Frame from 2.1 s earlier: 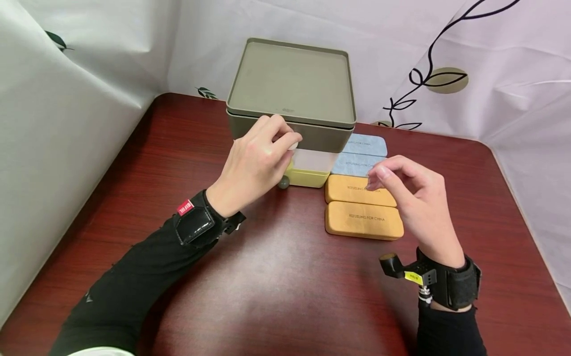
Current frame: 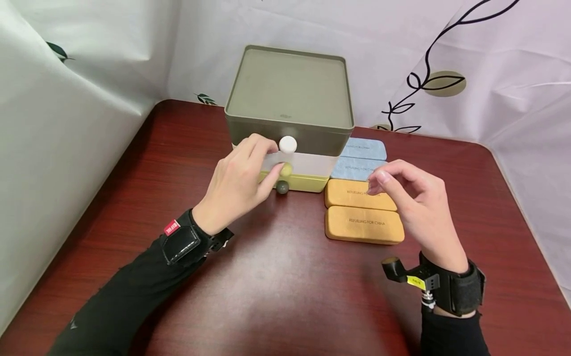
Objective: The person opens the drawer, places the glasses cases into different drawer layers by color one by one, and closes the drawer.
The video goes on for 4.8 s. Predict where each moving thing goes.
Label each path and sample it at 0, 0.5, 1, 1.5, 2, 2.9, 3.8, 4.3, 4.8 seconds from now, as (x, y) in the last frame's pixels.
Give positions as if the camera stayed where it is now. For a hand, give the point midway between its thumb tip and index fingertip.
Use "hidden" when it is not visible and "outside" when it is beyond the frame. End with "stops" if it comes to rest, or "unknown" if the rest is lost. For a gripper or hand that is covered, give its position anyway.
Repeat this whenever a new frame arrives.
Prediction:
left hand: (273, 157) (280, 171) (282, 172) (281, 169) (282, 171) (280, 170) (279, 172) (280, 174) (279, 178)

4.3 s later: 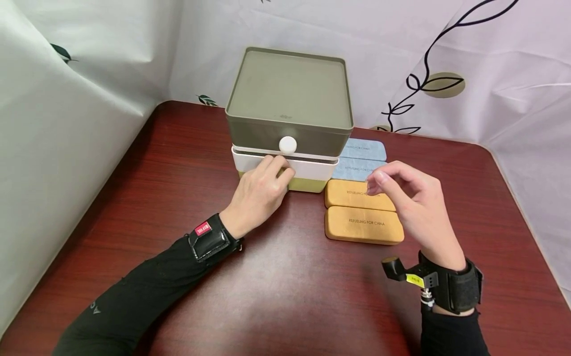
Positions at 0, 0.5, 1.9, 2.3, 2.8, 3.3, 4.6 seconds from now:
white drawer: (294, 167) (292, 168) (285, 170) (285, 171) (284, 174) (284, 177) (283, 183)
left hand: (280, 174) (279, 178) (279, 187) (279, 192) (280, 197) (280, 201) (280, 214)

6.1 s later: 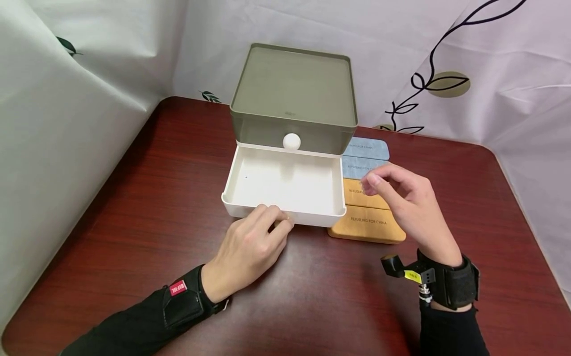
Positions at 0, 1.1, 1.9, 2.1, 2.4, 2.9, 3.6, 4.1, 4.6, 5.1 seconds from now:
yellow glasses case: (366, 223) (366, 223) (367, 224) (367, 225) (369, 229) (369, 229) (370, 229) (373, 227) (377, 223) (374, 216)
left hand: (282, 225) (281, 233) (282, 238) (282, 239) (280, 241) (279, 244) (279, 245) stops
right hand: (367, 183) (356, 221) (357, 226) (358, 228) (359, 233) (355, 234) (354, 232) (358, 230) (363, 226) (367, 221)

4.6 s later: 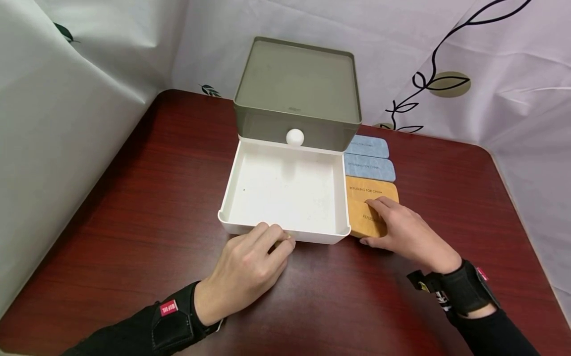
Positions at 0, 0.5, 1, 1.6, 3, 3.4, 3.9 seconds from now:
yellow glasses case: (379, 221) (378, 214) (380, 203) (384, 190) (347, 174) (336, 171) hidden
right hand: (364, 224) (368, 218) (376, 208) (383, 197) (345, 179) (334, 175) unknown

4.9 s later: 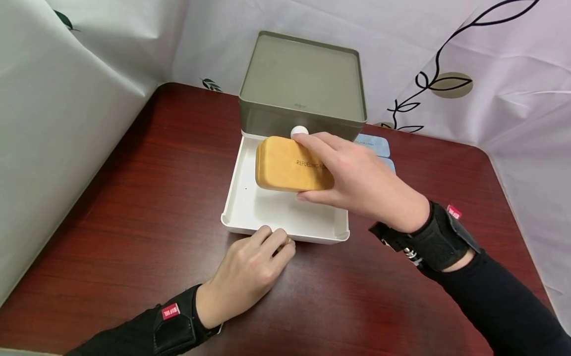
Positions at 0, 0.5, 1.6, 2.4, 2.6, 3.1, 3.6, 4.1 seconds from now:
yellow glasses case: (298, 165) (291, 171) (287, 175) (289, 173) stops
right hand: (293, 170) (282, 175) (274, 175) (276, 177) stops

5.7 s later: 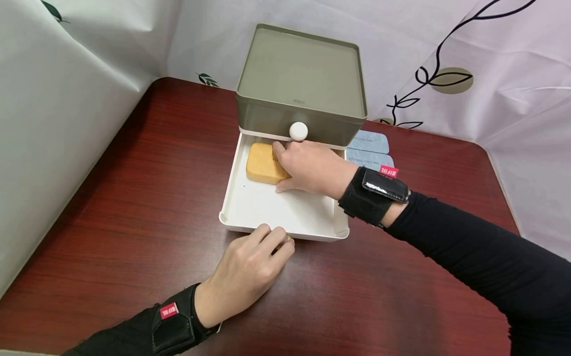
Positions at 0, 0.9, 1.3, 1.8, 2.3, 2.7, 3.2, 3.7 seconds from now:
right hand: (275, 175) (278, 177) (282, 180) (284, 183) (289, 194) (292, 190) (295, 190) (298, 187)

